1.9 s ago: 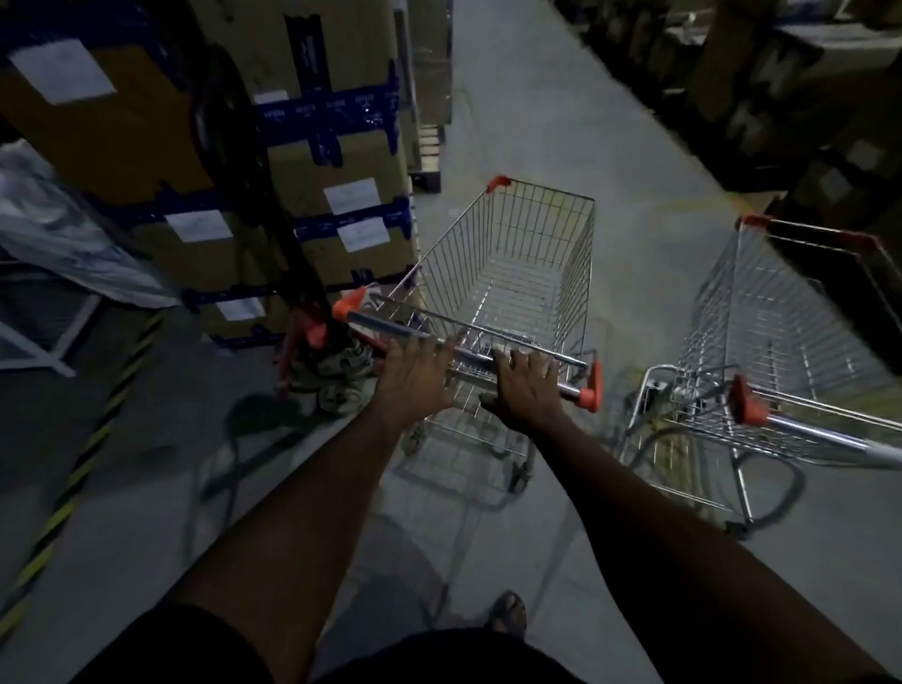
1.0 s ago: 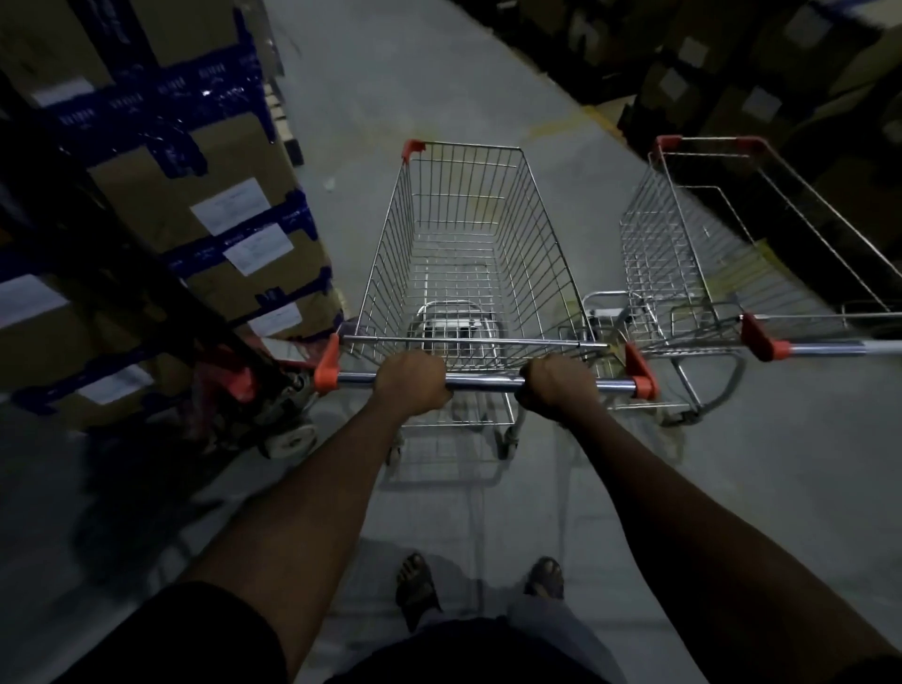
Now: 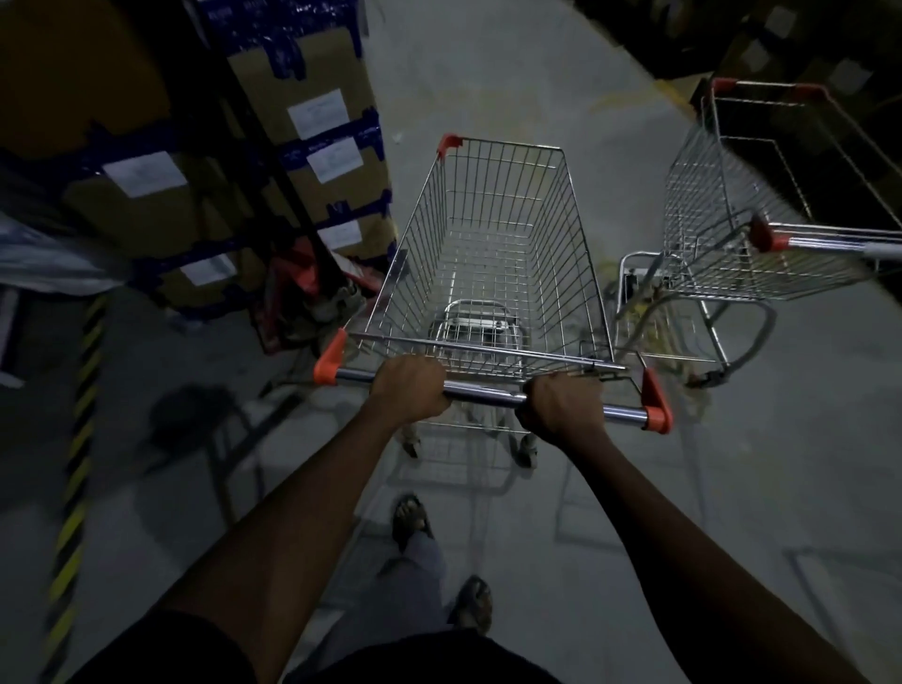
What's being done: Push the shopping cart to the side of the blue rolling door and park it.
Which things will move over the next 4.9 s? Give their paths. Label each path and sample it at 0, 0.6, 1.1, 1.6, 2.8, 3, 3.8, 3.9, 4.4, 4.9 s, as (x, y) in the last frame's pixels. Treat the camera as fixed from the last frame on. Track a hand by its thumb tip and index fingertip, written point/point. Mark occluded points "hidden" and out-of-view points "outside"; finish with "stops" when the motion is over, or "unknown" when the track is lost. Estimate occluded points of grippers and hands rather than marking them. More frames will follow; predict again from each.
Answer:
wire shopping cart with orange trim: (489, 282) (431, 408) (280, 623) outside outside outside outside outside outside outside
left hand: (443, 401)/(431, 386) (378, 588)/(363, 567) outside outside outside outside outside outside outside outside
right hand: (527, 408)/(540, 404) (479, 597)/(497, 585) outside outside outside outside outside outside outside outside

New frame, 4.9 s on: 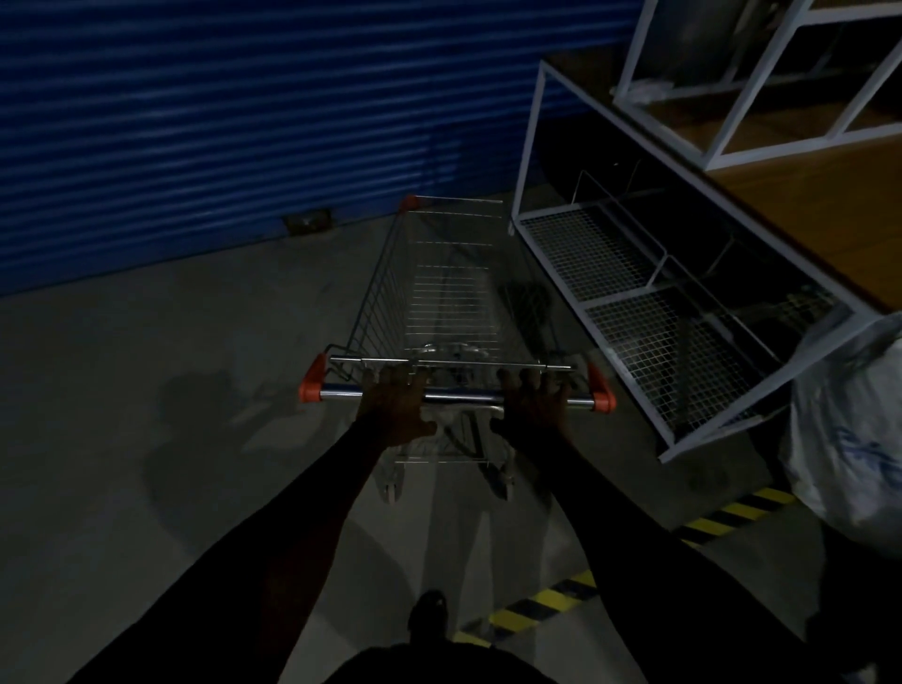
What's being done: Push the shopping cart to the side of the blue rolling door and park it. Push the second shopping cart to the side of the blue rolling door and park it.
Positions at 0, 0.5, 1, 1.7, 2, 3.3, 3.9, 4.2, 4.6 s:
wire shopping cart with orange trim: (451, 307) (449, 327) (449, 327) hidden hidden hidden hidden hidden hidden
left hand: (433, 428)/(422, 375) (525, 670)/(495, 556) outside unknown
right hand: (496, 437)/(508, 388) (564, 626)/(604, 550) outside unknown

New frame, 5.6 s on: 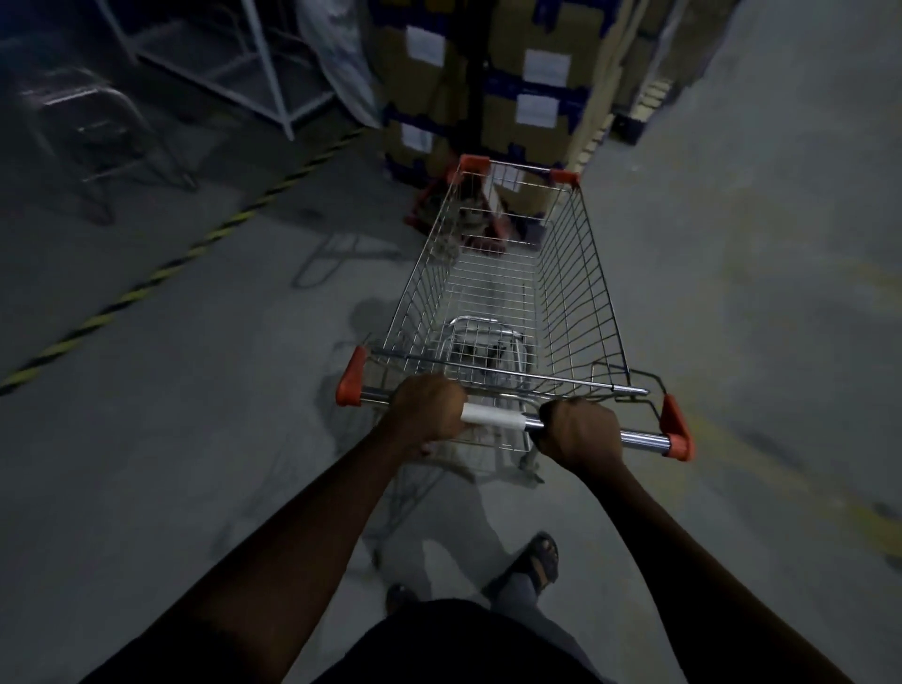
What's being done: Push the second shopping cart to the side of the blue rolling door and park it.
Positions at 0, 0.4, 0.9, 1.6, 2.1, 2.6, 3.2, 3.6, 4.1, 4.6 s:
wire shopping cart with white handle label: (500, 293) (337, 283) (161, 263) outside outside outside outside outside outside outside
left hand: (465, 424)/(453, 406) (345, 413)/(335, 400) (212, 396)/(197, 392) (28, 346)/(12, 351) outside outside outside outside outside outside
right hand: (531, 433)/(557, 431) (425, 406)/(446, 394) (281, 352)/(304, 345) (88, 299)/(109, 286) outside outside outside outside outside outside

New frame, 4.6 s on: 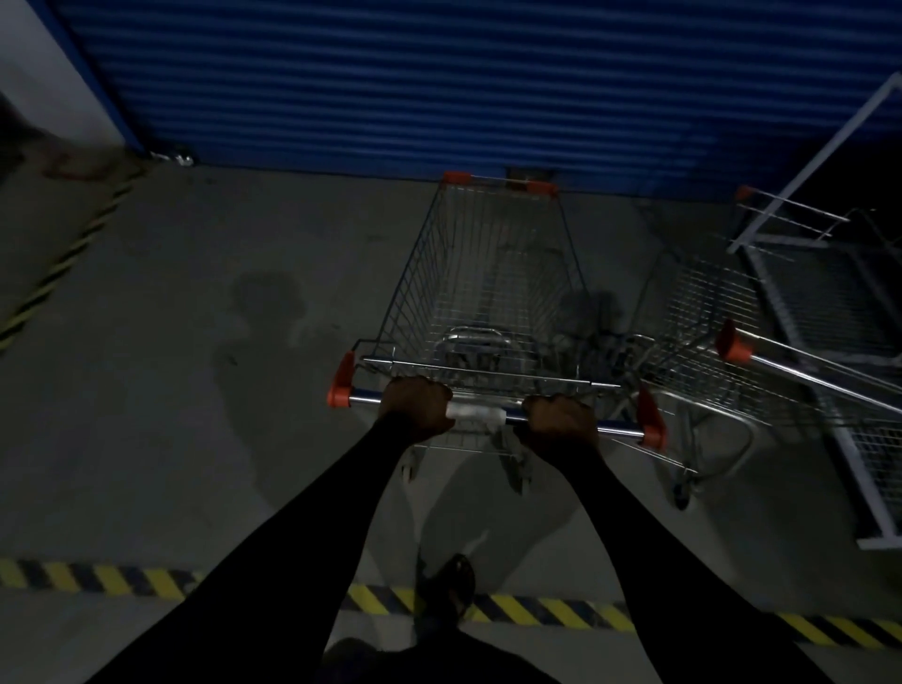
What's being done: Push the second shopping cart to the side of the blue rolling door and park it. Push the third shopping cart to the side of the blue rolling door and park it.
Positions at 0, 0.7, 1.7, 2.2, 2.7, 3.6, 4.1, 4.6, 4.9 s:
wire shopping cart with white handle label: (490, 300) (455, 418) stops
left hand: (450, 418)/(437, 401) (245, 671)/(179, 588) unknown
right hand: (522, 425)/(541, 429) (290, 616)/(273, 548) unknown

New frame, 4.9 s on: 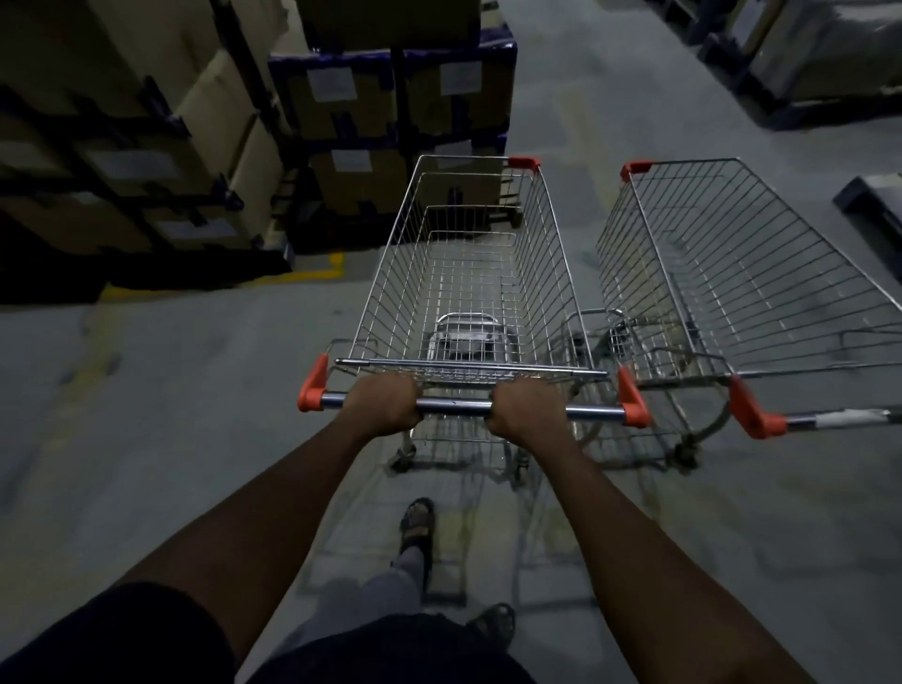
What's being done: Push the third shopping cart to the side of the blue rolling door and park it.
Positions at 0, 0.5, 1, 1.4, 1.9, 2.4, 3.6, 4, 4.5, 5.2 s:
wire shopping cart with orange trim: (472, 282) (483, 310) (495, 358) (496, 407) (536, 526) outside outside outside hidden hidden
left hand: (417, 413)/(407, 406) (412, 473)/(400, 459) (349, 568)/(339, 548) outside/(271, 662) outside outside outside unknown
right hand: (495, 417)/(507, 408) (496, 482)/(510, 468) (437, 605)/(460, 579) outside outside outside unknown

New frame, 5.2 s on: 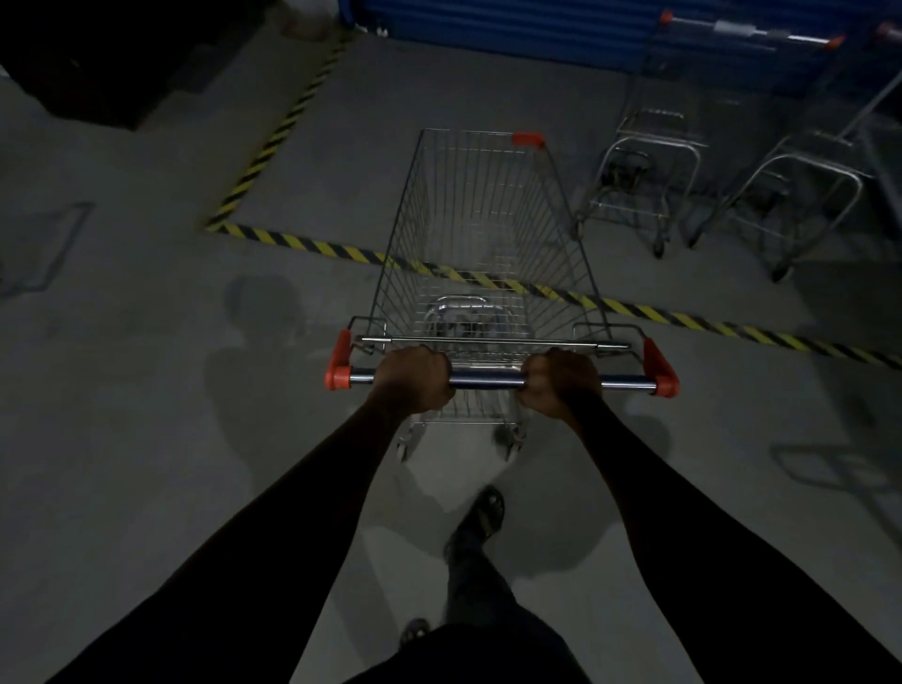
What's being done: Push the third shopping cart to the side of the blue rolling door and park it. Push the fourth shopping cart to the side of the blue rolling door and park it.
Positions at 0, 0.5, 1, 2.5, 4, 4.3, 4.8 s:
wire shopping cart with orange trim: (476, 261) (525, 142) (531, 74) outside outside hidden hidden
left hand: (452, 380)/(436, 367) (488, 262)/(473, 255) (506, 169)/(495, 165) (523, 12)/(514, 14) (424, 14)/outside (347, 78)/(287, 76) (163, 282)/(55, 325)
right hand: (521, 385)/(537, 377) (546, 265)/(556, 258) (555, 180)/(564, 175) (559, 19)/(566, 26) (426, 3)/outside (341, 59)/(297, 29) (141, 257)/(41, 241)

